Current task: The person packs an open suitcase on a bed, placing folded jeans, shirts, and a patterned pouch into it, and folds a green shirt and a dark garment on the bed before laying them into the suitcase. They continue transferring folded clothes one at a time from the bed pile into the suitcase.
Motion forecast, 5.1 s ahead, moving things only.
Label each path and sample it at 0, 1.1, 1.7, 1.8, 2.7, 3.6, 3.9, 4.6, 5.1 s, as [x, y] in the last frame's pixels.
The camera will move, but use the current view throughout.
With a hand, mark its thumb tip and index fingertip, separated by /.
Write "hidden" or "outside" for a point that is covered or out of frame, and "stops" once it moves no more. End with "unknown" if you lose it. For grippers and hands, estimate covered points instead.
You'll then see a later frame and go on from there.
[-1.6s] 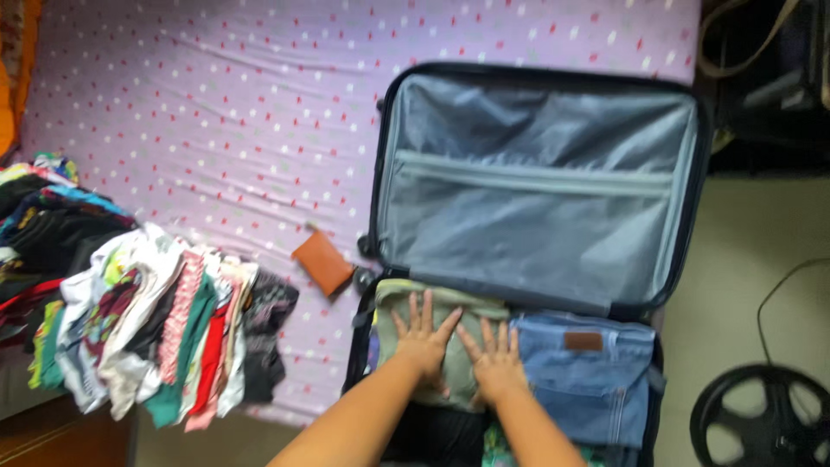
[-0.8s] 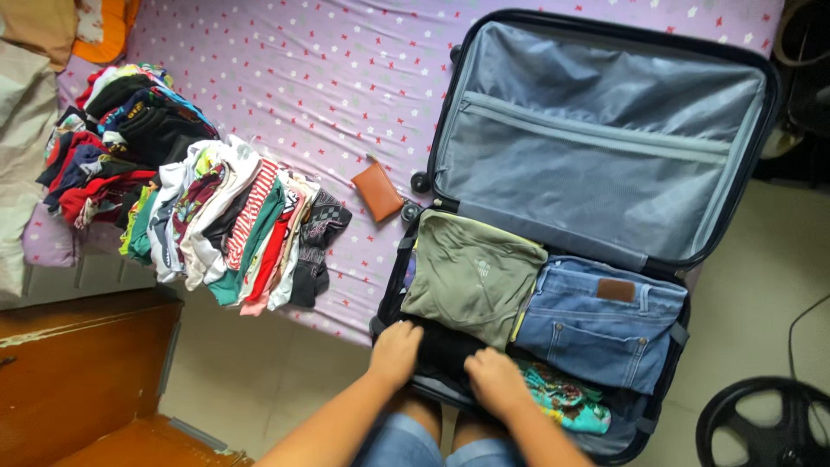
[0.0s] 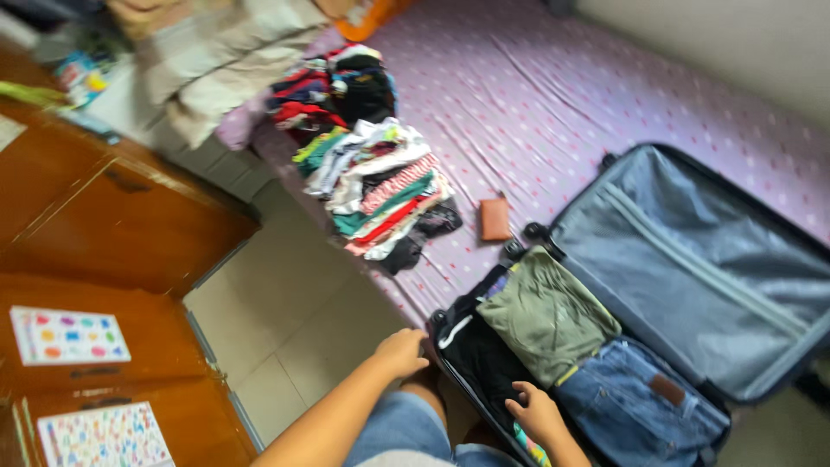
dark T-shirt with checkered print: [425, 233] [425, 233] [425, 233] [425, 233] [444, 235] [326, 70] [380, 107] [403, 142] [380, 118]
left hand: [425, 365]/[424, 337] [342, 221]/[345, 212] [393, 220]/[401, 212] [405, 229]/[410, 227] [398, 235]/[409, 230] [339, 46]/[378, 64] [366, 85]/[400, 105] [415, 123]/[418, 103] [397, 114]/[440, 91]
right hand: [508, 403]/[517, 383] [418, 264]/[426, 260] [436, 267]/[447, 274] [433, 263]/[447, 272] [446, 238]/[454, 240] [330, 130]/[358, 95] [399, 123]/[413, 115] [434, 135]/[440, 125] [490, 143]/[519, 131]

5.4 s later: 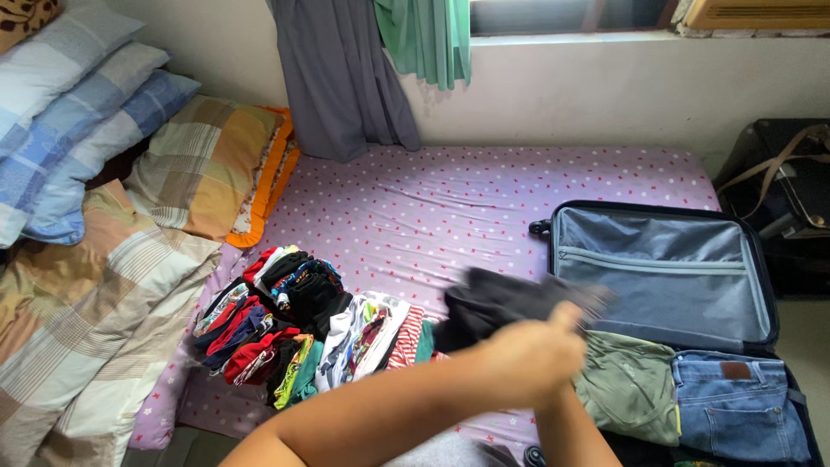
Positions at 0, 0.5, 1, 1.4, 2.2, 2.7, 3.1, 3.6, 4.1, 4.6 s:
dark T-shirt with checkered print: [508, 306] [534, 334] [524, 325] [513, 290] [498, 330] [494, 366] [572, 408] outside outside [700, 465]
left hand: [565, 369]/[552, 363] [490, 337]/[550, 282] [507, 319]/[520, 279] [544, 367]/[549, 304] [460, 321]/[468, 293] [462, 327]/[486, 339] [537, 358]/[546, 348] outside/[668, 450] outside/[662, 450] outside/[665, 438]
right hand: [517, 299]/[499, 285] [557, 304]/[526, 284] [569, 295]/[525, 277] [576, 304]/[544, 286] [599, 311]/[539, 293] [529, 367]/[550, 314] [617, 423]/[641, 376] outside/[724, 465] outside/[706, 457] outside/[715, 450]

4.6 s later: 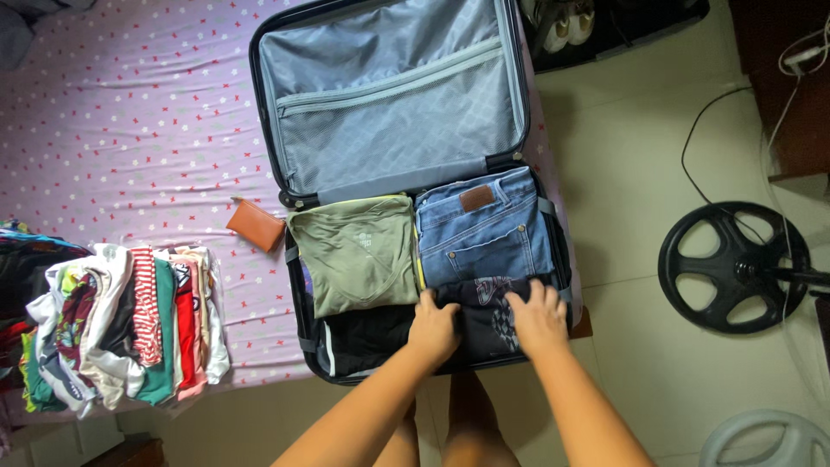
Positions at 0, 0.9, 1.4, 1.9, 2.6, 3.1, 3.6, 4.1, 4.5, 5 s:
folded orange shirt: hidden hidden hidden hidden hidden hidden [243, 312] [215, 287] [211, 300] [241, 315]
left hand: [452, 342]/[457, 302] [467, 355]/[476, 300] [411, 371]/[356, 320] [335, 383]/[311, 361] [217, 354]/[223, 344] [205, 350]/[213, 318] [208, 351]/[211, 325] [201, 352]/[201, 326] [183, 340]/[181, 310] [178, 333]/[179, 307]
right hand: [522, 316]/[510, 295] [494, 355]/[492, 293] [448, 348]/[468, 288] [423, 332]/[430, 305] [276, 335]/[288, 320] [257, 328]/[266, 320] [230, 314]/[250, 306] [193, 320]/[209, 310] [190, 324]/[207, 312] [242, 310]/[256, 301]

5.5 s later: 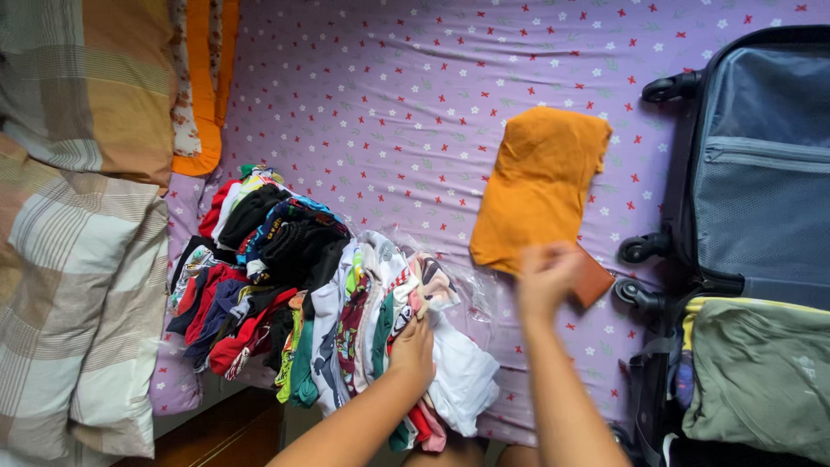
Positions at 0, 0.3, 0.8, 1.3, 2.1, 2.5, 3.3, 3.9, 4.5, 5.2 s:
white T-shirt with black logo: [459, 370] [448, 357] [532, 410] outside outside outside [820, 411] [802, 426] outside outside
left hand: [432, 358]/[424, 322] [443, 371]/[437, 331] [484, 409]/[465, 310] outside outside outside [737, 417]/[715, 393] [752, 454]/[716, 455] outside outside/[719, 458]
right hand: [531, 245]/[548, 248] [445, 281]/[439, 282] [593, 443]/[565, 397] outside outside outside outside outside outside outside

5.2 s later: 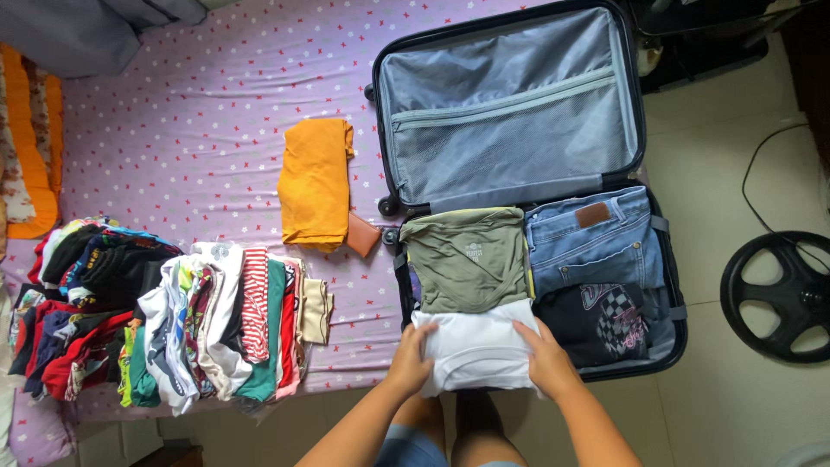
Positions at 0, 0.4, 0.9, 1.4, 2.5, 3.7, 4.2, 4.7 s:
left hand: [429, 360]/[434, 325] [430, 345]/[433, 329] [447, 339]/[459, 323] [450, 312]/[449, 235] [441, 372]/[459, 307] [447, 290]/[470, 244] [451, 304]/[449, 255] [355, 390]/[323, 353]
right hand: [535, 354]/[516, 325] [532, 362]/[517, 324] [521, 351]/[488, 324] [469, 301]/[472, 234] [509, 337]/[495, 306] [469, 335]/[466, 344] [495, 332]/[493, 327] [481, 312]/[477, 305]

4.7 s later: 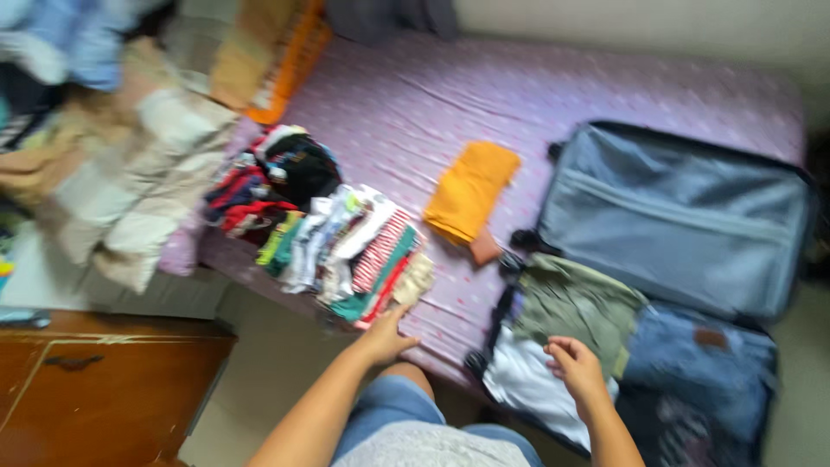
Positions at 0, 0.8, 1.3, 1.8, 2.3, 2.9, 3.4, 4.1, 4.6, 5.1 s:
pink Dickies T-shirt: [374, 297] [374, 297] [374, 297] [400, 259] [397, 252] [396, 262] [423, 227] [473, 187] stops
red garment with black-and-white pattern: [386, 285] [386, 285] [386, 285] [386, 285] [386, 285] [386, 285] [386, 285] [390, 260] [386, 252] [365, 241]
left hand: [418, 341]/[407, 300] [352, 294]/[361, 283] [383, 262]/[386, 262] [382, 259]/[400, 257] [366, 251]/[379, 247] [364, 254]/[369, 254] [366, 254]/[368, 255] [365, 246]/[370, 245] [359, 246]/[367, 244] [364, 261]/[375, 255]
right hand: [552, 344]/[548, 338] [416, 314]/[418, 313] [414, 304]/[419, 304] [384, 291]/[389, 291] [392, 253]/[412, 262] [385, 271]/[392, 276] [434, 223]/[440, 222] [372, 278]/[381, 274] [383, 269]/[384, 269] [404, 265]/[408, 258]

